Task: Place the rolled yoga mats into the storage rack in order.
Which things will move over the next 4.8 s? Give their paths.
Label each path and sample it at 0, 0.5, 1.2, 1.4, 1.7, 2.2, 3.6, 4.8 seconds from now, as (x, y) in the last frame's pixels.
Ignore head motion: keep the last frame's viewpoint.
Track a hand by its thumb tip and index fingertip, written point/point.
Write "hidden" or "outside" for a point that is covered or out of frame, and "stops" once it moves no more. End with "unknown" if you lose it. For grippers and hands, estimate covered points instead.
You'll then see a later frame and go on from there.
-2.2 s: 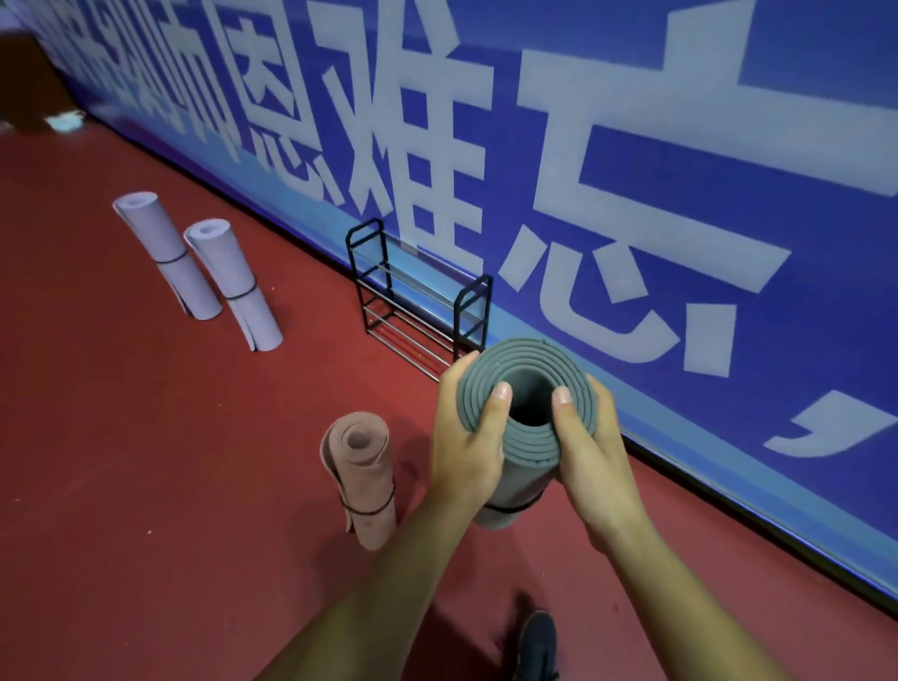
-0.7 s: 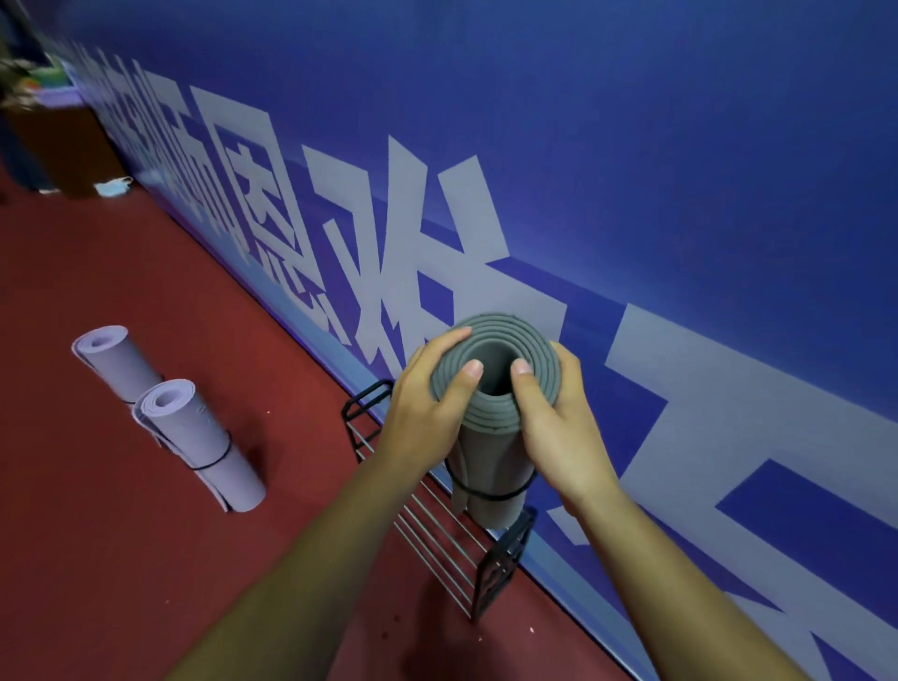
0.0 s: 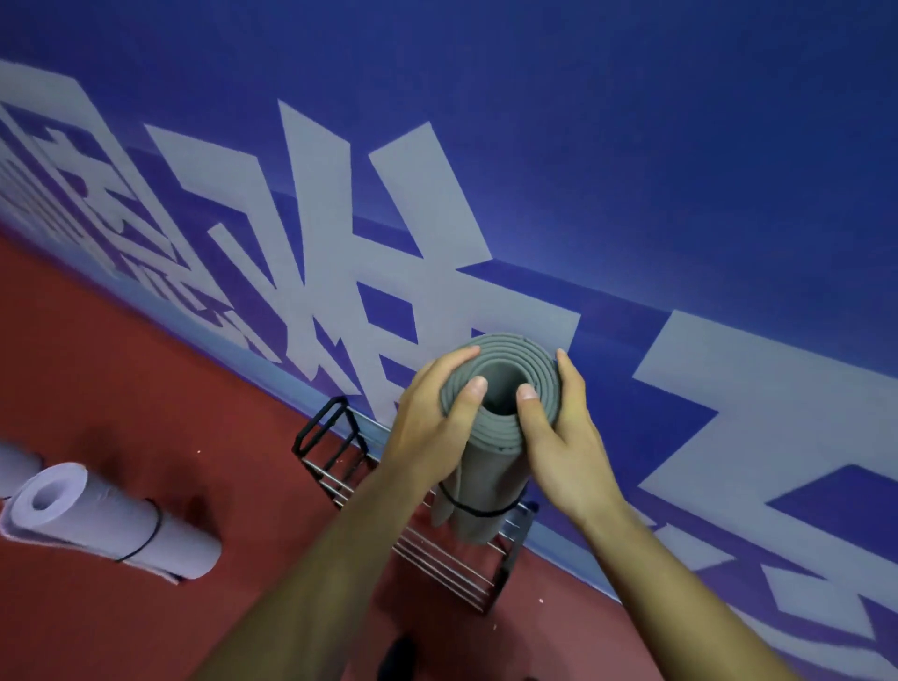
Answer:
gray-green rolled yoga mat: (494, 438) (508, 471) (509, 497) (509, 507) (506, 507) (496, 519) (494, 552) (495, 547)
left hand: (477, 379)/(479, 348) (464, 405)/(477, 380) (482, 446)/(488, 425) (487, 458)/(492, 439) (489, 457)/(493, 442) (478, 465)/(485, 448) (485, 507)/(486, 486) (492, 506)/(497, 493)
right hand: (526, 382)/(561, 345) (509, 418)/(551, 393) (516, 461)/(543, 444) (517, 472)/(543, 457) (520, 474)/(543, 461) (511, 480)/(531, 466) (511, 511)/(523, 497) (517, 515)/(531, 506)

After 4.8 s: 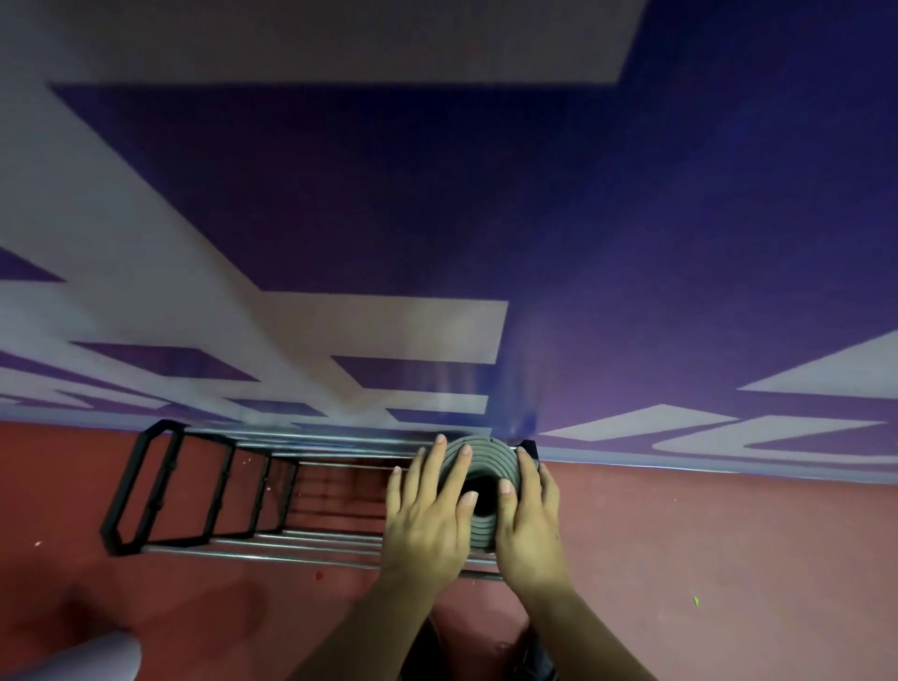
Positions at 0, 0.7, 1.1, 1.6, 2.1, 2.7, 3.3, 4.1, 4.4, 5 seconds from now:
gray-green rolled yoga mat: (481, 491) (484, 490) (469, 508) stops
left hand: (465, 487)/(463, 455) (460, 498)/(461, 461) (496, 627)/(509, 547) outside outside outside outside outside unknown
right hand: (509, 481)/(518, 448) (497, 498)/(511, 462) (547, 630)/(568, 577) outside outside outside outside outside unknown

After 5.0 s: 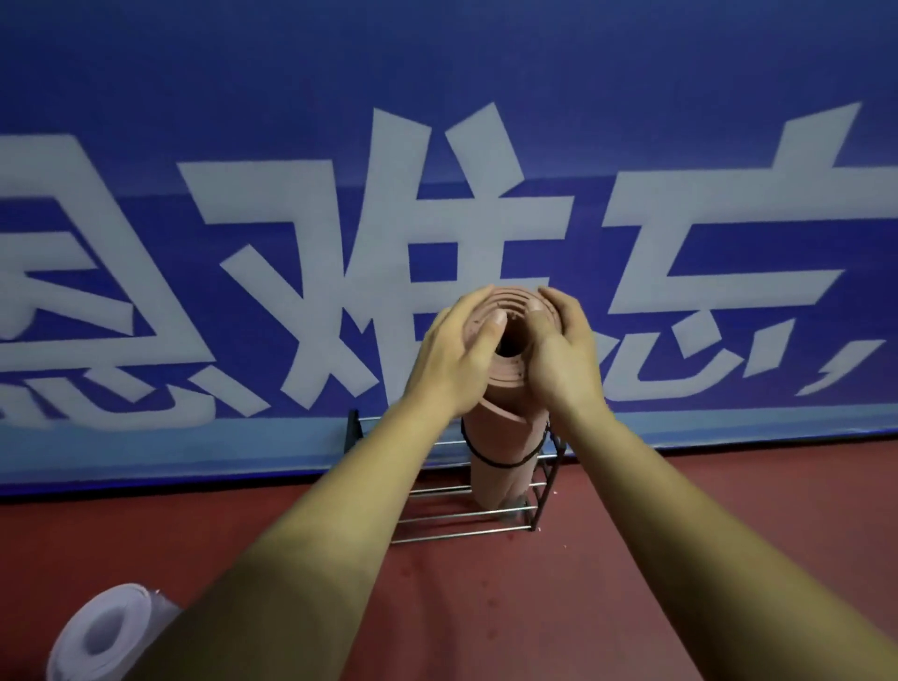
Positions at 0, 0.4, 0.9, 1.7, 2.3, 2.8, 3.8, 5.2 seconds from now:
pink rolled yoga mat: (505, 400) (500, 319) (495, 283) (474, 322) (472, 311) (473, 317) (482, 408) (484, 428)
left hand: (498, 312)/(493, 284) (493, 232)/(484, 211) (485, 176)/(480, 167) (469, 242)/(471, 227) (463, 226)/(471, 220) (470, 242)/(466, 240) (475, 370)/(472, 363) (472, 397)/(472, 385)
right hand: (534, 303)/(537, 284) (525, 224)/(522, 212) (514, 176)/(507, 168) (495, 238)/(492, 225) (494, 227)/(493, 220) (495, 246)/(503, 237) (490, 372)/(501, 364) (491, 400)/(497, 394)

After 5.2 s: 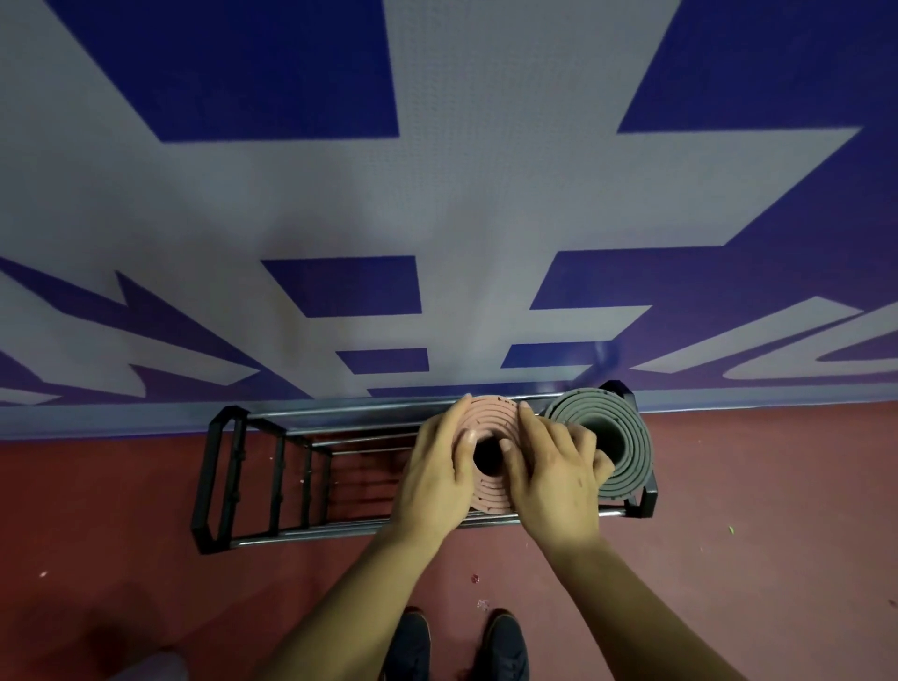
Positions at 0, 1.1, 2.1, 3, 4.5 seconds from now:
pink rolled yoga mat: (490, 454) (486, 461) (490, 455) (491, 446) (502, 433)
left hand: (467, 431)/(468, 395) (457, 434)/(466, 400) (466, 419)/(469, 390) (483, 424)/(479, 387) (341, 526)/(337, 480)
right hand: (509, 439)/(523, 410) (510, 445)/(516, 413) (517, 438)/(520, 404) (527, 447)/(541, 415) (381, 515)/(389, 451)

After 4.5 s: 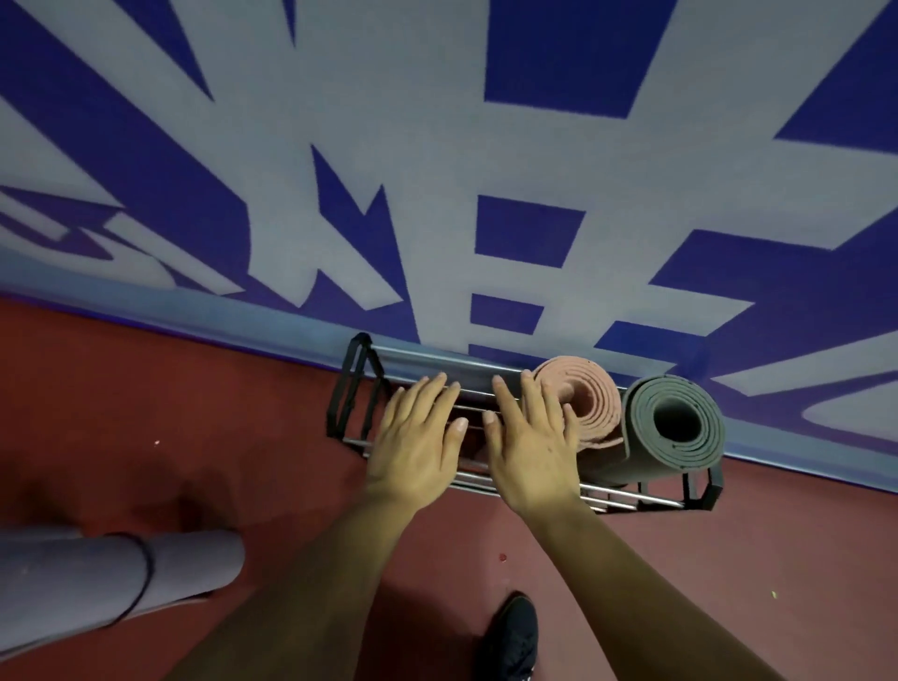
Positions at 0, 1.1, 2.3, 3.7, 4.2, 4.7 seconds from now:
lavender rolled yoga mat: (112, 580) (112, 580) (153, 561) (462, 330) (505, 279) (505, 334)
left hand: (457, 417)/(452, 391) outside outside unknown
right hand: (495, 411)/(500, 376) outside outside/(2, 569) unknown

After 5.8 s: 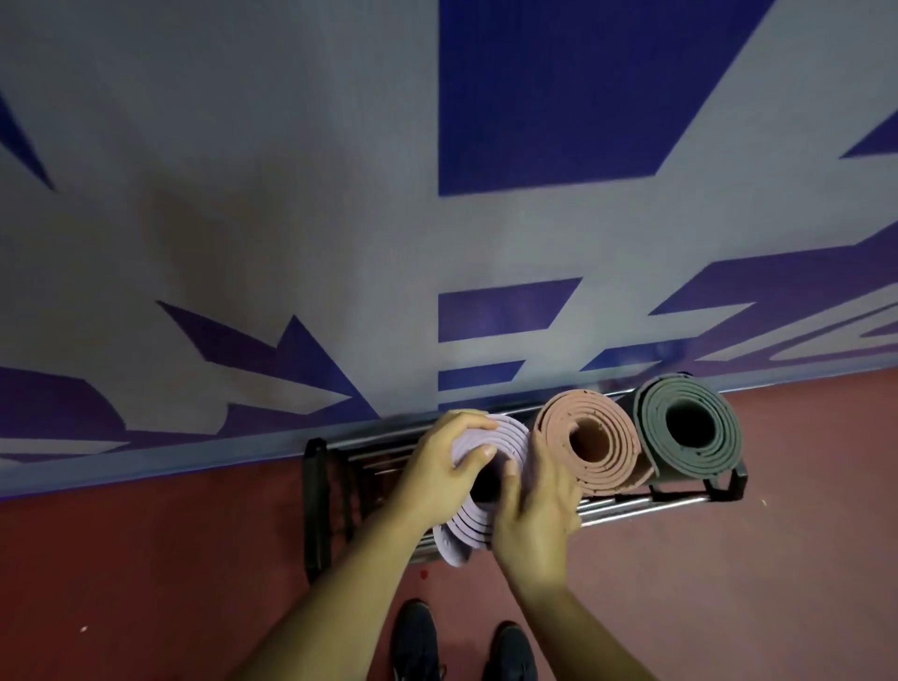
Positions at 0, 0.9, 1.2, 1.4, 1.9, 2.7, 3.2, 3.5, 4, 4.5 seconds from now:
lavender rolled yoga mat: (484, 483) (487, 475) (492, 471) (488, 475) (488, 465) (467, 474) (466, 481) (475, 476) (477, 476) (467, 484)
left hand: (487, 446)/(498, 427) (472, 463)/(454, 422) (472, 451)/(457, 417) (469, 459)/(455, 422) (470, 444)/(458, 405) (449, 458)/(421, 419) (445, 455)/(428, 434) (453, 452)/(439, 431) (471, 471)/(443, 423) (457, 479)/(422, 432)
right hand: (514, 459)/(529, 433) (514, 469)/(527, 436) (518, 471)/(536, 439) (512, 474)/(531, 441) (510, 471)/(536, 435) (501, 471)/(518, 440) (491, 478)/(505, 456) (502, 476)/(518, 445) (505, 474)/(522, 433) (499, 478)/(513, 436)

